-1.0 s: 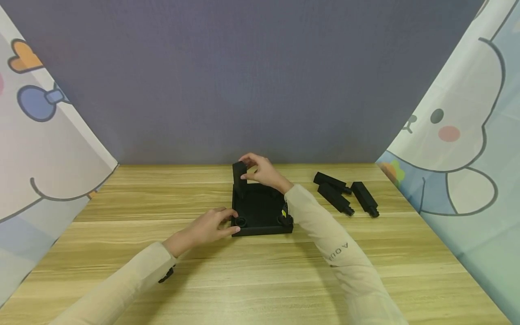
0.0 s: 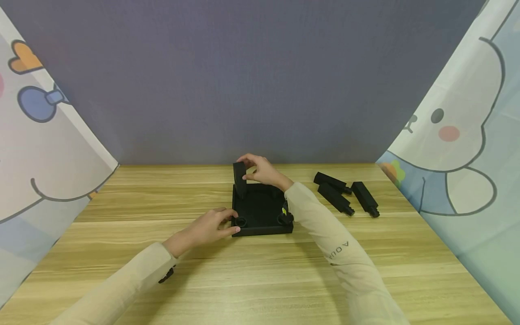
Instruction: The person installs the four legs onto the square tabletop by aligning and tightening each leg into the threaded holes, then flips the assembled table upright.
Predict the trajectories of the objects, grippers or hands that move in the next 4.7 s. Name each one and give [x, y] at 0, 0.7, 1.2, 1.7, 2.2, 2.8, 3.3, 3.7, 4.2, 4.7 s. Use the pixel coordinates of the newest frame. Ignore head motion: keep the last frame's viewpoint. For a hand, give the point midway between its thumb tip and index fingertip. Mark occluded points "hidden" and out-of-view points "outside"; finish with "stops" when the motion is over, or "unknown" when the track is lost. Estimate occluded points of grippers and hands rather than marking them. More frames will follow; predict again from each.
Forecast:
right hand: [237, 171] [236, 171] [236, 170] [235, 170] [236, 170] [245, 170] [260, 173] [274, 178] [293, 181] [311, 182]

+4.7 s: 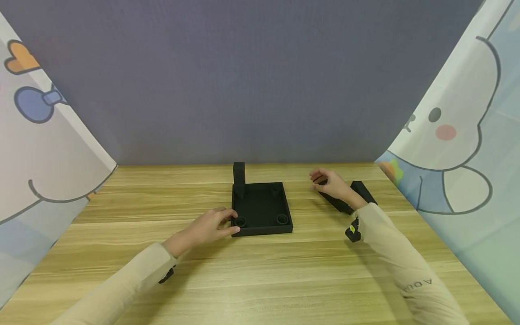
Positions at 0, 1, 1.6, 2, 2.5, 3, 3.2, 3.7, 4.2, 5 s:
black square table leg: [336, 200] [336, 200] [334, 198] [333, 198] [334, 198] [335, 198] [335, 197] [336, 193] [331, 187] [317, 180]
right hand: [311, 182] [329, 187] [327, 190] [328, 190] [330, 187] [330, 185] [331, 184] [331, 180] [330, 175] [319, 170]

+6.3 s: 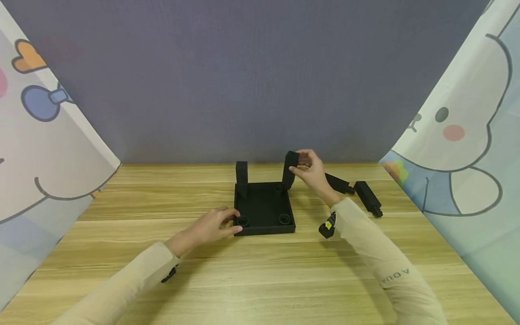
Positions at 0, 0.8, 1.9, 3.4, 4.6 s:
black square table leg: [289, 170] [280, 172] stops
right hand: [294, 161] [283, 164] stops

